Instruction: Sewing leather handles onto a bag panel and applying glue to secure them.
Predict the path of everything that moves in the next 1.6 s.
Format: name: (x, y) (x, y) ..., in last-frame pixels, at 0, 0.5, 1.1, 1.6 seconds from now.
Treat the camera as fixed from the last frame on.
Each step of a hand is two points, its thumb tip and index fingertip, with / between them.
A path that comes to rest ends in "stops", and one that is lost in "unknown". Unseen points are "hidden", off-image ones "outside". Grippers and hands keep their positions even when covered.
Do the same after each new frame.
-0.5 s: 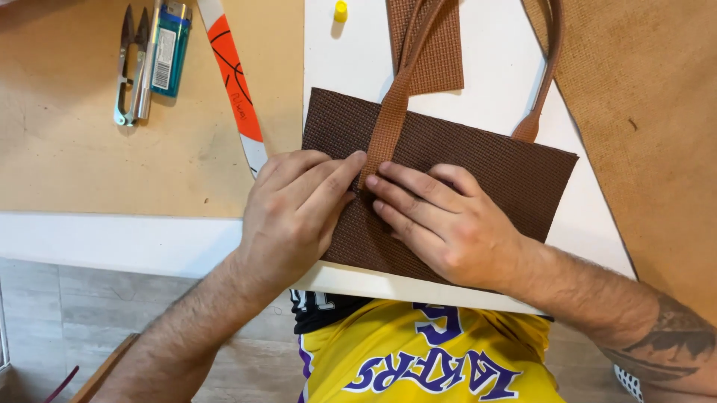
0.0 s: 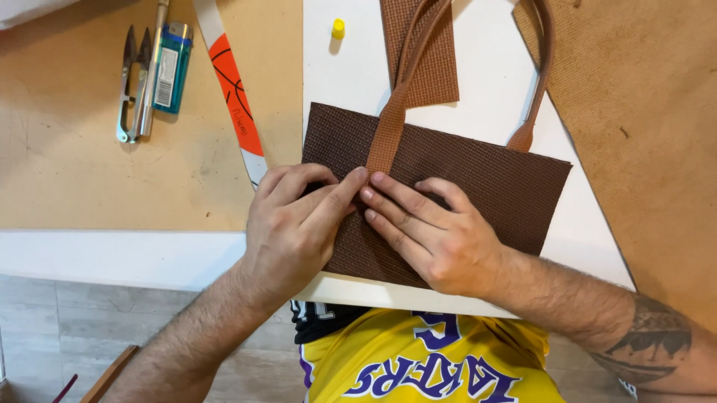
left hand: (351, 190)/(363, 171) (353, 192)/(349, 160) (353, 196)/(351, 165) (354, 190)/(359, 168)
right hand: (393, 236)/(368, 209) (385, 232)/(362, 210) (403, 216)/(386, 203) (392, 221)/(377, 203)

